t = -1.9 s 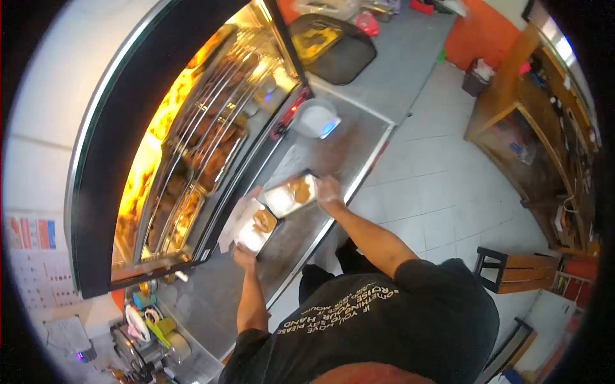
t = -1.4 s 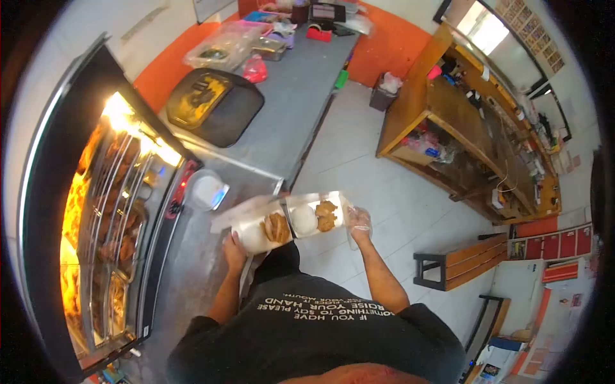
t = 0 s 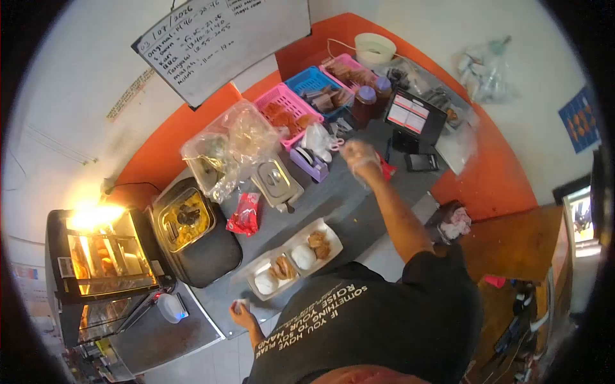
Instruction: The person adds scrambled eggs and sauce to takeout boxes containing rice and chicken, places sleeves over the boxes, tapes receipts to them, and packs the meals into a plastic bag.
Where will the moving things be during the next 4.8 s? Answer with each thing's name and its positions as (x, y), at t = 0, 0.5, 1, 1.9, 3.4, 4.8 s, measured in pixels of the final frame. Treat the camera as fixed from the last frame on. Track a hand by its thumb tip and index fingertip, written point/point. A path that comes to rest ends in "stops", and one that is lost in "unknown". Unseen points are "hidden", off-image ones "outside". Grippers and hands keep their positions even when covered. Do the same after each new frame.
white paper receipts: (241, 304) (268, 341) (268, 333) (251, 323) (185, 274) (202, 266)
brown sauce sachet: hidden hidden (321, 74) (314, 246) hidden (279, 270)
brown sauce sachet: hidden hidden (320, 72) (307, 253) hidden (282, 243)
left hand: (239, 304)/(235, 302) (269, 334)/(262, 333) (271, 331)/(262, 331) (251, 322)/(241, 321) (202, 279)/(182, 270) (218, 272)/(198, 263)
right hand: (344, 149)/(348, 151) (325, 78)/(333, 82) (316, 70)/(318, 68) (317, 246)/(319, 243) (227, 172)/(223, 168) (238, 141)/(241, 133)

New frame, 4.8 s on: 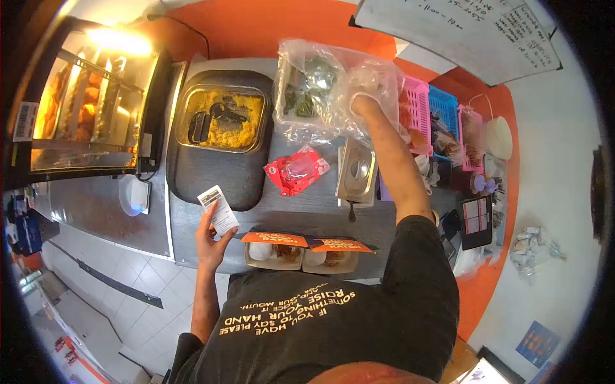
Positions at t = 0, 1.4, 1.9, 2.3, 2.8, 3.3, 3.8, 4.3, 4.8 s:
white paper receipts: (218, 209) (254, 258) (233, 255) (235, 247) (165, 166) (184, 187) (208, 210) (220, 157) (221, 154)
black mesh food cover: (221, 137) (221, 137) (221, 137) (221, 137) (223, 139) (202, 125) (168, 130) stops
black serving tongs: (225, 114) (225, 114) (225, 114) (225, 114) (225, 114) (225, 114) (236, 104) (232, 108) (221, 99)
red plastic packet: (296, 171) (296, 171) (296, 171) (273, 190) (241, 168) stops
left hand: (235, 230)/(216, 202) (257, 261)/(254, 259) (243, 260)/(235, 255) (242, 253)/(235, 247) (171, 173)/(172, 165) (167, 181)/(179, 184) (211, 215)/(210, 207) (209, 146)/(216, 149) (214, 143)/(215, 150)
right hand: (348, 91)/(356, 85) (303, 278)/(305, 264) (320, 254)/(325, 252) (252, 207)/(254, 201) (265, 151)/(268, 168) (204, 148)/(218, 142) (233, 113)/(239, 104) (229, 110)/(240, 105) (226, 104)/(228, 89)

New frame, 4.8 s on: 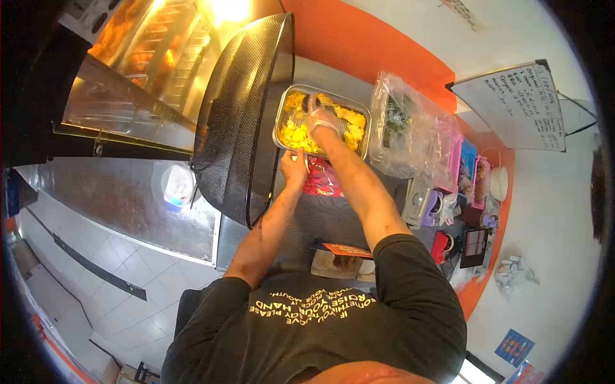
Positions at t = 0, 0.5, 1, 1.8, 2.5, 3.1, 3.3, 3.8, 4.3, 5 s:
white paper receipts: (305, 161) (307, 163) (308, 163) (306, 167) (275, 250) (305, 264) (320, 265) (313, 264) (301, 221) (323, 161)
black serving tongs: (309, 104) (348, 123) (328, 119) (329, 140) (374, 246) (348, 251) (352, 258) (355, 253) (384, 210) (346, 142)
left hand: (300, 148)/(296, 155) (302, 147)/(302, 153) (302, 146)/(302, 151) (293, 151)/(302, 159) (274, 246)/(278, 246) (309, 271)/(308, 263) (322, 282)/(328, 269) (314, 284)/(318, 270) (311, 227)/(308, 216) (313, 148)/(316, 158)
right hand: (316, 111)/(319, 95) (350, 124)/(358, 117) (332, 127)/(345, 118) (310, 140)/(319, 139) (374, 246)/(370, 248) (343, 260)/(359, 250) (348, 267)/(363, 254) (346, 263)/(363, 253) (380, 224)/(391, 210) (345, 148)/(352, 144)

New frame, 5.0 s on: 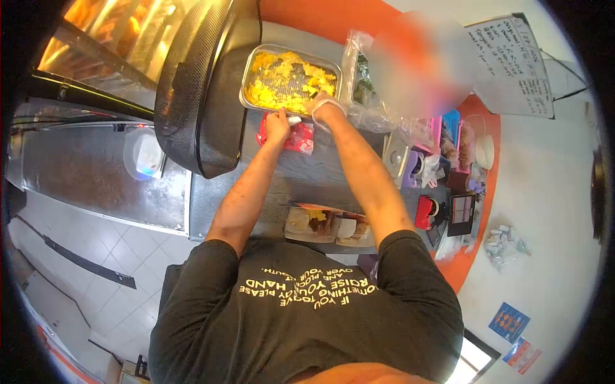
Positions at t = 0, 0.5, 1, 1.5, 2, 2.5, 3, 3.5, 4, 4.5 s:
white paper receipts: (293, 120) (293, 121) (296, 119) (299, 118) (299, 120) (294, 129) (268, 178) (265, 183) (265, 178) (256, 193)
black serving tongs: (315, 99) (309, 88) (306, 91) (303, 94) (301, 97) (311, 99) (322, 102) (315, 86) (294, 88) (320, 101)
left hand: (281, 107)/(286, 118) (284, 104)/(289, 117) (282, 106)/(293, 116) (283, 106)/(293, 117) (285, 107)/(292, 117) (285, 114)/(294, 120) (265, 172)/(273, 174) (262, 179)/(269, 178) (264, 173)/(269, 173) (252, 188)/(258, 187)
right hand: (313, 103)/(322, 100) (306, 93)/(316, 92) (323, 91)/(325, 84) (323, 102)/(326, 101) (297, 104)/(310, 101) (310, 83)/(314, 91) (313, 85)/(315, 92) (304, 93)/(315, 81) (288, 103)/(294, 97) (312, 94)/(313, 104)

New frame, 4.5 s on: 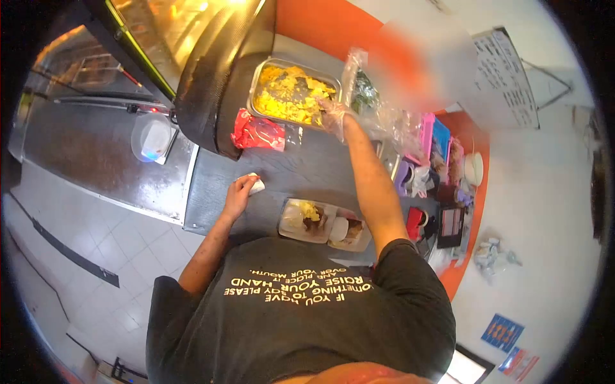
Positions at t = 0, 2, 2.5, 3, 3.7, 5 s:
white paper receipts: (256, 184) (261, 221) (258, 210) (286, 216) (255, 210) (254, 213)
black serving tongs: (322, 104) (381, 217) (320, 211) (320, 219) (323, 223) (334, 221)
left hand: (254, 178)/(258, 180) (262, 224)/(264, 214) (263, 222)/(265, 213) (280, 245)/(291, 225) (257, 229)/(258, 220) (257, 230)/(257, 222)
right hand: (316, 96)/(316, 106) (372, 223)/(375, 221) (317, 228)/(322, 211) (317, 230)/(328, 214) (317, 228)/(330, 220) (323, 219)/(328, 217)

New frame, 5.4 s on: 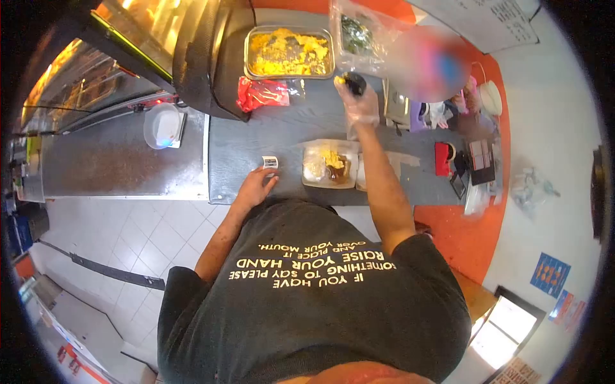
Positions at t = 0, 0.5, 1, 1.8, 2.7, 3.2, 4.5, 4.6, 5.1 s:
white paper receipts: (270, 164) (247, 159) (256, 149) (254, 152) (258, 155) (259, 173) (180, 148) (169, 145) (130, 130)
black serving tongs: (354, 84) (286, 49) (287, 51) (267, 47) (336, 142) (351, 154) (256, 47) stops
left hand: (276, 179)/(275, 173) (256, 170)/(254, 166) (263, 161)/(262, 156) (262, 162)/(261, 159) (264, 167)/(264, 161) (265, 185)/(267, 173) (221, 157)/(185, 142) (210, 152)/(174, 140) (159, 130)/(134, 125)
right hand: (337, 85)/(346, 85) (285, 59)/(293, 48) (283, 60)/(293, 61) (269, 46)/(276, 46) (334, 155)/(341, 152) (345, 163)/(357, 145) (209, 153)/(210, 145) (202, 156)/(204, 143) (228, 157)/(227, 138)

